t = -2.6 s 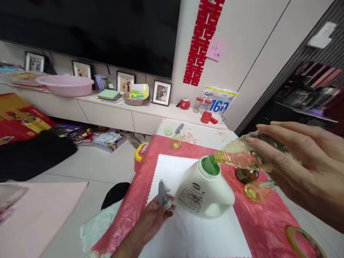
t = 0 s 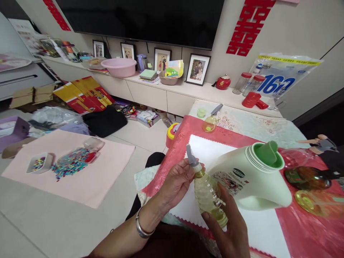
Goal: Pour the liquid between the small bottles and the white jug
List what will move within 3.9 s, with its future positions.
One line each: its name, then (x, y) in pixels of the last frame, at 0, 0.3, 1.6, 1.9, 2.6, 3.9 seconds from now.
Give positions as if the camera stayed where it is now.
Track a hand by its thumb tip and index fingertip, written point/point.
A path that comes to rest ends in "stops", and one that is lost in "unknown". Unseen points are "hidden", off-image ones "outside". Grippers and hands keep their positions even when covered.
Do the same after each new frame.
ribbed yellow plastic bottle: (209, 199) (208, 198) (202, 204) (198, 190) (195, 186) (196, 180)
grey trigger spray head: (192, 159) (193, 158) (200, 155) (187, 148) (185, 143) (184, 141)
left hand: (197, 170)/(199, 161) (198, 171)/(199, 161) (196, 164)/(200, 164) (189, 158)/(189, 155) (184, 152)/(187, 150) (182, 150)/(187, 148)
right hand: (208, 207)/(218, 184) (207, 206)/(220, 185) (214, 202)/(198, 190) (209, 198)/(206, 178) (201, 204)/(209, 177) (210, 194)/(199, 181)

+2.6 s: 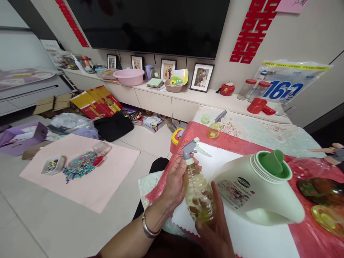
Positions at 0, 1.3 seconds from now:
right hand: (205, 214)/(214, 186) (214, 204)/(204, 189)

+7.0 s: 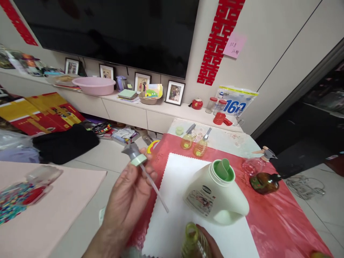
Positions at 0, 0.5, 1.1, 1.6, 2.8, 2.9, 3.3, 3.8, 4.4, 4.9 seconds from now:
ribbed yellow plastic bottle: hidden hidden (262, 183) (263, 178) (268, 173) (268, 173) (265, 169) (262, 164) (260, 160) (274, 180)
grey trigger spray head: (135, 155) (171, 181) (169, 180) stops
left hand: (141, 164)/(143, 155) (173, 187)/(175, 180) stops

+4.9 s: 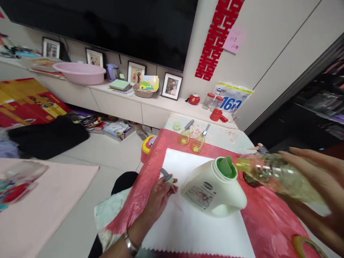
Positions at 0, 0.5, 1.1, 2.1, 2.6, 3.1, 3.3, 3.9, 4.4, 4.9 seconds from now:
ribbed yellow plastic bottle: (277, 176) (233, 199) (192, 221) (180, 223) (181, 225) (174, 221) (172, 211) (173, 210) (173, 209) (173, 206)
grey trigger spray head: (167, 176) (149, 162) (160, 169) (167, 178) (168, 177) (159, 174) (154, 170) (155, 169) stops
left hand: (171, 180)/(172, 174) (152, 165)/(153, 163) (164, 176)/(165, 168) (170, 189)/(177, 181) (170, 190)/(176, 181) (166, 180)/(167, 177) (161, 175)/(163, 172) (159, 175)/(163, 170) stops

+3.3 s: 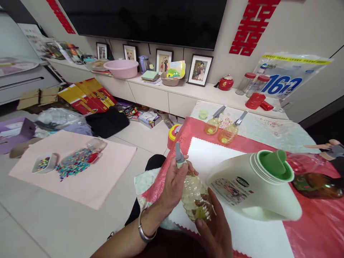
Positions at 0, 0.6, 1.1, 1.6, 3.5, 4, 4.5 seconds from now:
ribbed yellow plastic bottle: (196, 198) (197, 197) (196, 196) (197, 193) (214, 134) (217, 134) (226, 137)
grey trigger spray head: (180, 156) (180, 154) (181, 153) (180, 153) (221, 119) (227, 118) (220, 119)
left hand: (186, 161)/(188, 159) (184, 161)/(188, 157) (185, 160)/(191, 158) (184, 161)/(190, 158) (221, 141)/(215, 127) (215, 145)/(213, 131) (211, 147)/(215, 137)

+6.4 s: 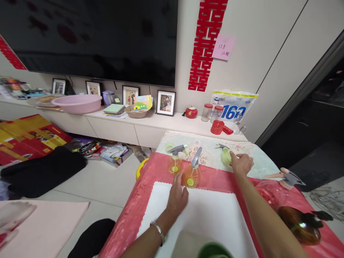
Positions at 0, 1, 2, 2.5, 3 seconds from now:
ribbed yellow plastic bottle: (227, 158) (214, 175) (208, 173) stops
grey trigger spray head: (223, 148) (220, 159) (214, 157) stops
brown bottle with black sprayer: (298, 225) (298, 225) (298, 225) (298, 225) (300, 233)
left hand: (183, 188)/(183, 171) (184, 188)/(184, 171) (183, 187)/(183, 171) (175, 196)/(174, 183) (156, 255)/(161, 230)
right hand: (231, 152)/(237, 153) (213, 169)/(213, 164) (215, 188)/(216, 179) (314, 239)/(325, 239) (291, 222)/(300, 220)

